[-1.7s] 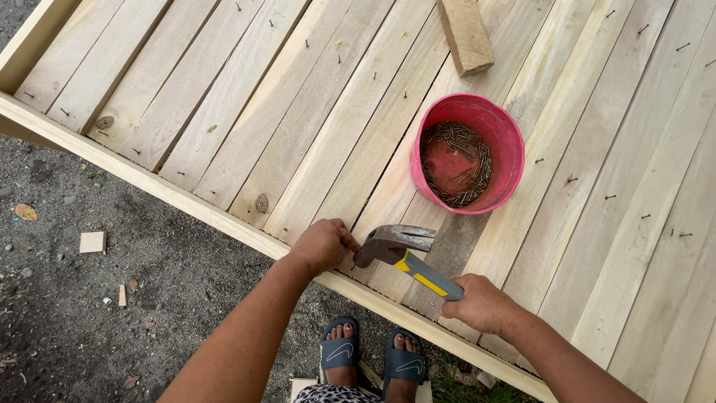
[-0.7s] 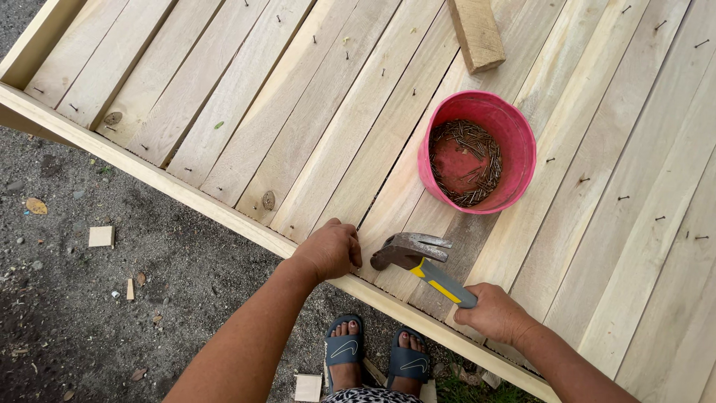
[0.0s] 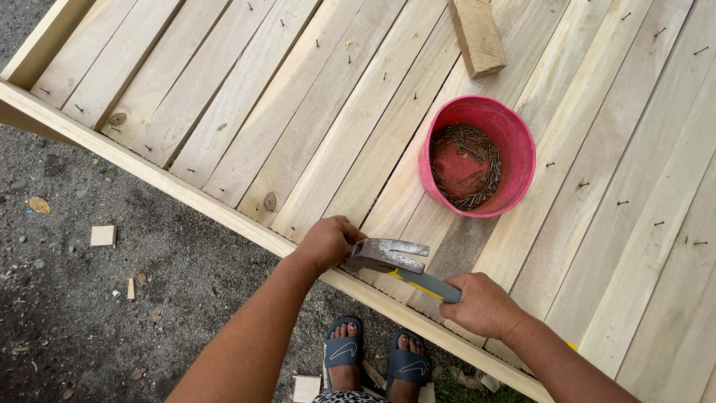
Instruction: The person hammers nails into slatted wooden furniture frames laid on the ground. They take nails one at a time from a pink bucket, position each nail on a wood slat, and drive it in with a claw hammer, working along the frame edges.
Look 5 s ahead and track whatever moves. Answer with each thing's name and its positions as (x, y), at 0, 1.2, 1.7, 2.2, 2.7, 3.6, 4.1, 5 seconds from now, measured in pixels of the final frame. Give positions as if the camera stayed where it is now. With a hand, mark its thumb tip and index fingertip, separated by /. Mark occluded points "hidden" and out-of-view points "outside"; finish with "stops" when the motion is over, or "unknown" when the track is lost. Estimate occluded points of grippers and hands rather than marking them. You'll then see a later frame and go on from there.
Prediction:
claw hammer with grey and yellow handle: (416, 279) (434, 277) (435, 275) (436, 272) (436, 269) (439, 269) (433, 284) (469, 276)
left hand: (343, 248)/(365, 239) (367, 268)/(363, 261) (368, 269)/(368, 267) (359, 274)/(358, 263) (363, 269)/(353, 271) (350, 271)/(362, 271) (348, 251)/(364, 245) (349, 225)/(363, 223)
right hand: (444, 311)/(442, 300) (461, 309)/(461, 304) (463, 309)/(461, 304) (462, 307)/(465, 303) (462, 307)/(467, 305) (464, 307)/(467, 306) (448, 308)/(446, 302) (481, 298)/(480, 293)

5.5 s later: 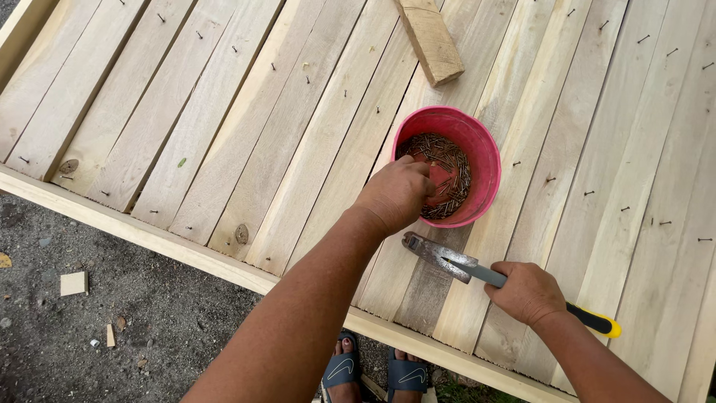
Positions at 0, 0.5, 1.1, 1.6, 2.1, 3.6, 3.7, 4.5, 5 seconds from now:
claw hammer with grey and yellow handle: (481, 272) (477, 276) (470, 275) (470, 274) (470, 271) (470, 289) (468, 292) (458, 308) (458, 315)
small metal nail: hidden hidden hidden hidden (430, 187) hidden hidden (378, 287) (380, 296)
left hand: (421, 201)/(431, 197) (449, 195)/(468, 189) (444, 203)/(453, 204) (435, 192)/(442, 188) (430, 191)/(434, 191) (375, 298)/(379, 298) (376, 300)/(379, 298) (372, 301)/(379, 296) (369, 303)/(375, 302)
right hand: (490, 285)/(489, 282) (483, 283)/(485, 280) (481, 286)/(481, 285) (479, 286)/(481, 280) (481, 283)/(482, 276) (481, 308)/(480, 297) (480, 313)/(479, 302) (478, 340)/(476, 326) (479, 342)/(476, 330)

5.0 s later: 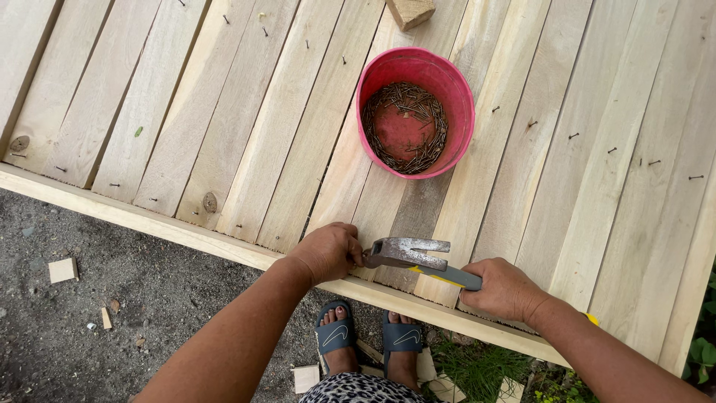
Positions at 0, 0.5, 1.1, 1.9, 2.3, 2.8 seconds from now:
claw hammer with grey and yellow handle: (443, 272) (445, 272) (440, 273) (431, 268) (442, 254) (443, 253)
left hand: (351, 266)/(358, 265) (356, 269)/(359, 263) (354, 265)/(358, 262) (337, 235)/(354, 230) stops

